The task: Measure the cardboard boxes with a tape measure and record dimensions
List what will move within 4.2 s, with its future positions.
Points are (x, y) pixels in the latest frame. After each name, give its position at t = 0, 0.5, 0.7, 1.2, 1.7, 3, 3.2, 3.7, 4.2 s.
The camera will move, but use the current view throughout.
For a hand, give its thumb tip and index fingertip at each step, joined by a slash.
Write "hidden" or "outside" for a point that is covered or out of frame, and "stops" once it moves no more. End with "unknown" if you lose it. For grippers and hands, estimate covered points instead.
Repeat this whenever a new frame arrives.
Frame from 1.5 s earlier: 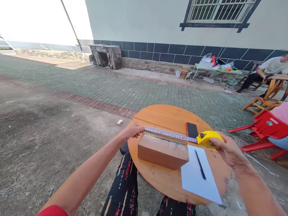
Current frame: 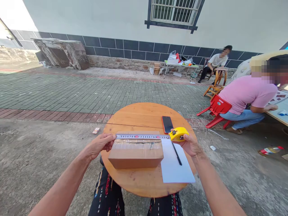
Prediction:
yellow tape measure: (179, 134) (177, 134) (177, 134) (172, 135) (171, 137) (191, 175) (163, 201) (150, 204) (149, 213)
left hand: (117, 136)/(111, 145) (117, 136)/(111, 145) (117, 136)/(111, 145) (117, 136)/(111, 145) (117, 135)/(111, 144) (126, 122)/(120, 127) (146, 125)/(140, 127) (148, 130)/(144, 132) (147, 133)/(144, 135)
right hand: (182, 134)/(176, 129) (179, 136)/(175, 130) (179, 136)/(174, 130) (175, 142)/(168, 129) (170, 134)/(164, 133) (190, 170)/(166, 154) unknown

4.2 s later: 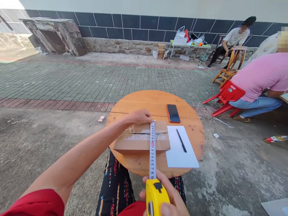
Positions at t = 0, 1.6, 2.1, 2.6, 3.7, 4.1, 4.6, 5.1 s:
yellow tape measure: (157, 197) hidden hidden (160, 162) (151, 155) (151, 154) (151, 161) (147, 154)
brown cardboard box: (142, 138) (144, 132) (144, 129) stops
left hand: (153, 122)/(149, 124) (125, 127)/(125, 120) unknown

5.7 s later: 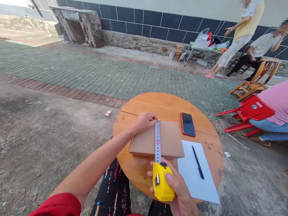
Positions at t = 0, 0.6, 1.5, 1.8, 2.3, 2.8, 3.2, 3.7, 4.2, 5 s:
yellow tape measure: (162, 182) (174, 209) (152, 203) (155, 190) (153, 172) (153, 172) (153, 172) (144, 159) stops
brown cardboard box: (157, 139) (157, 139) (157, 139) (157, 139) (157, 139) (154, 135) (153, 132) stops
black pen: (198, 162) (198, 162) (198, 162) (198, 162) (198, 162) (198, 162) (198, 162) (198, 162) (200, 164) (247, 187)
white paper pad: (197, 170) (197, 170) (197, 170) (197, 170) (197, 170) (197, 170) (197, 170) (197, 170) (197, 170) (191, 174)
left hand: (156, 120)/(158, 123) (150, 121)/(152, 116) (139, 200)/(152, 184) (136, 192)/(140, 172) (131, 183)/(131, 167) (135, 160)/(129, 143) (135, 162)/(129, 145) (139, 166)/(138, 154) (178, 208)/(189, 196) (186, 205)/(188, 192)
right hand: (167, 171)/(158, 159) outside/(164, 168) outside/(147, 180) (155, 199)/(149, 172) (178, 181)/(176, 171) (172, 162)/(175, 148) (171, 171)/(174, 158) (147, 170)/(149, 157) (205, 173)/(203, 168) (250, 198)/(241, 180)

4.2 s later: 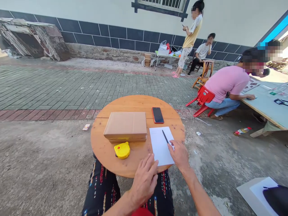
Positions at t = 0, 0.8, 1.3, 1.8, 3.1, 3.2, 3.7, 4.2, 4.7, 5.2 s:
black pen: (167, 140) (184, 139) (180, 136) (173, 136) (167, 135) stops
left hand: (153, 175)/(159, 163) (159, 170)/(160, 162) (159, 170)/(160, 161) (161, 166)/(163, 157) (162, 162)/(164, 155) stops
right hand: (170, 144)/(170, 142) (184, 143)/(182, 136) (176, 134)/(174, 135) (166, 133)/(165, 134) (161, 132)/(160, 135) stops

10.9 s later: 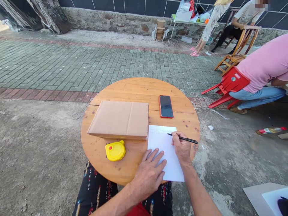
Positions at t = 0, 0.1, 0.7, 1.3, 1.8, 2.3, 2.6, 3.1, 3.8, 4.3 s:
black pen: (183, 138) (182, 138) (180, 138) (179, 138) (185, 140) (182, 149) (178, 151) (170, 158) stops
right hand: (174, 133)/(172, 136) (173, 133)/(172, 136) (172, 133)/(170, 136) (172, 134)/(170, 136) (176, 133)/(173, 135) (178, 141)/(172, 133) (175, 141)/(169, 135) (173, 152)/(170, 142) (170, 151)/(165, 143) (171, 149)/(167, 140)

